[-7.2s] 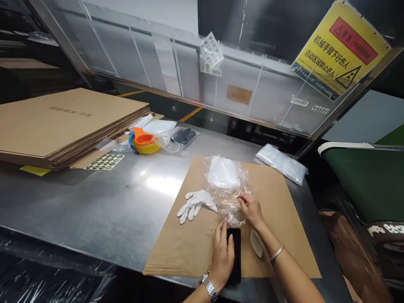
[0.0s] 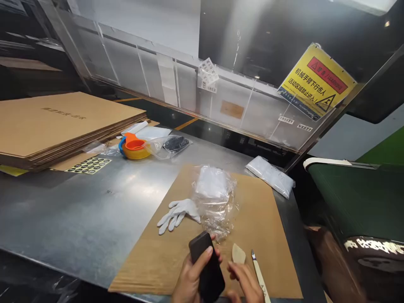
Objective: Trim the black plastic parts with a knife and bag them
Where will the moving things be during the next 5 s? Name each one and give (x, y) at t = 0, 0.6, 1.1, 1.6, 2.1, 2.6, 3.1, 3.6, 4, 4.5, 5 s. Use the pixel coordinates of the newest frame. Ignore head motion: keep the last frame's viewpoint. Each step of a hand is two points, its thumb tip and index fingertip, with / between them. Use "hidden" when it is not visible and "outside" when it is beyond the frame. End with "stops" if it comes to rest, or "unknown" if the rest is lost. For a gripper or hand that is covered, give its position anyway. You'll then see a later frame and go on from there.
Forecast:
black plastic housing: (207, 266) outside outside outside (190, 296) outside outside (179, 302) (190, 296) (193, 294) outside
beige wedge sponge: (238, 255) outside outside (210, 293) (208, 295) (206, 297) outside outside outside (225, 264) (230, 257)
left hand: (214, 248)/(215, 237) outside outside outside/(210, 284) (189, 250)/(207, 253) (201, 280)/outside (201, 272)/(206, 264) (195, 258)/(199, 270) (199, 257)/(199, 266) (187, 256)/(198, 244) (196, 283)/outside

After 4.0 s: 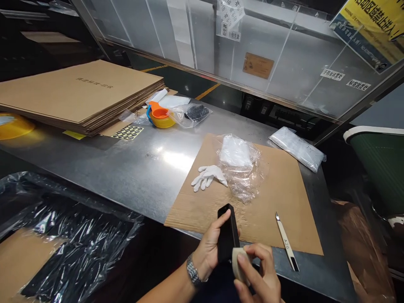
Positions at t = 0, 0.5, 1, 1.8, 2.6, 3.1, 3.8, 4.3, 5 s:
black plastic housing: (228, 238) (230, 237) (232, 270) (226, 246) (210, 223) (210, 222) (209, 222) (209, 223) (198, 224)
beige wedge sponge: (239, 264) (253, 220) (258, 216) stops
cream-handled utility knife: (287, 242) (287, 242) (287, 242) (284, 235) (237, 279) (234, 281) (235, 280) (233, 283) (231, 278)
left hand: (232, 212)/(233, 218) (222, 209)/(230, 202) (234, 230)/(250, 266) (223, 214)/(240, 219) (192, 202)/(212, 193) (191, 203)/(211, 194) (189, 205)/(210, 193) (190, 206)/(210, 194) (167, 224)/(195, 200)
right hand: (246, 276)/(242, 258) (254, 222)/(254, 209) (249, 249)/(244, 243) (278, 227)/(276, 225) (233, 274)/(235, 295) (229, 275)/(231, 298) (230, 271)/(231, 300) (229, 276)/(233, 301) (233, 276)/(227, 261)

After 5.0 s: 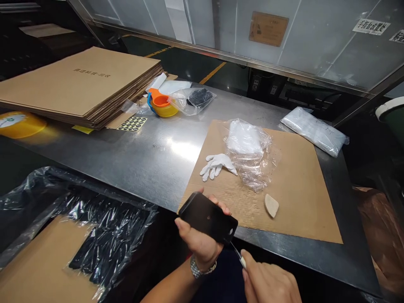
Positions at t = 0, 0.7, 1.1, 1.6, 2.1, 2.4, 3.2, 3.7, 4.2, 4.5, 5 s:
black plastic housing: (208, 218) (207, 223) (215, 216) (218, 219) (219, 220) (222, 220) (225, 220) (235, 222) (246, 235) (248, 251) (249, 257)
cream-handled utility knife: (247, 269) (245, 271) (259, 263) (268, 262) (272, 264) (274, 263) (266, 258) (276, 247) (260, 253) (273, 234) (280, 232)
left hand: (174, 220)/(203, 191) (172, 234)/(199, 197) (194, 198)/(217, 193) (200, 195)/(221, 187) (200, 198)/(221, 189) (205, 196)/(224, 190) (212, 196)/(233, 198) (228, 195)/(246, 200) (243, 205)/(257, 223) (249, 215)/(266, 240) (251, 219)/(268, 248)
right hand: (249, 268)/(242, 253) (252, 264)/(243, 250) (262, 259)/(251, 241) (257, 257)/(252, 237) (257, 258)/(252, 240) (258, 254)/(253, 236) (256, 251)/(257, 259) (260, 247)/(262, 253) (239, 258)/(253, 263) (255, 232)/(255, 227) (258, 230)/(256, 220)

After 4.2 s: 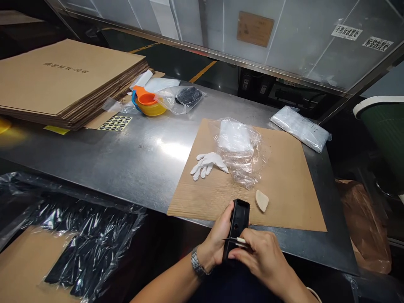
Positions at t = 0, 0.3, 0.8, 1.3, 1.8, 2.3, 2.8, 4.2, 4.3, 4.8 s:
black plastic housing: (237, 230) (239, 245) (240, 250) (241, 255) (239, 247) (239, 244) (233, 232) (235, 237) stops
cream-handled utility knife: (250, 245) (262, 227) (268, 224) (269, 226) (274, 221) (266, 227) (264, 254) (263, 242) (261, 243) (260, 246)
left hand: (234, 201)/(247, 218) (239, 211)/(256, 233) (241, 214)/(258, 240) (244, 218)/(259, 251) (238, 211)/(256, 238) (239, 209)/(249, 211) (232, 201)/(248, 219) (243, 241)/(222, 210) stops
right hand: (230, 252)/(244, 256) (245, 226)/(245, 222) (248, 224)/(246, 215) (252, 220)/(257, 233) (257, 216)/(256, 217) (251, 218)/(251, 230) (247, 246)/(244, 219) (258, 240)/(250, 221) (257, 241)/(250, 228) (255, 245)/(248, 234)

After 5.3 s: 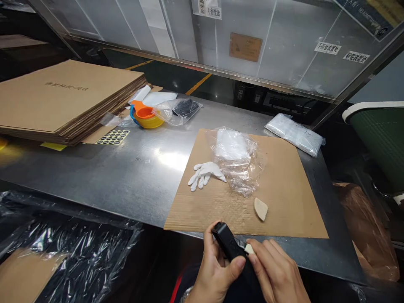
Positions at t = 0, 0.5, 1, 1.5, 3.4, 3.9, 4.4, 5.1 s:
black plastic housing: (233, 251) (233, 251) (235, 252) (235, 252) hidden (243, 271) stops
cream-handled utility knife: (258, 258) (261, 252) (257, 256) (255, 255) (264, 236) (268, 240) (269, 243) (269, 246)
right hand: (254, 257)/(245, 244) (256, 250)/(247, 239) (253, 254)/(244, 239) (250, 253)/(243, 237) (245, 244)/(237, 236) (249, 242)/(240, 246) (248, 255)/(240, 240) (248, 255)/(242, 243)

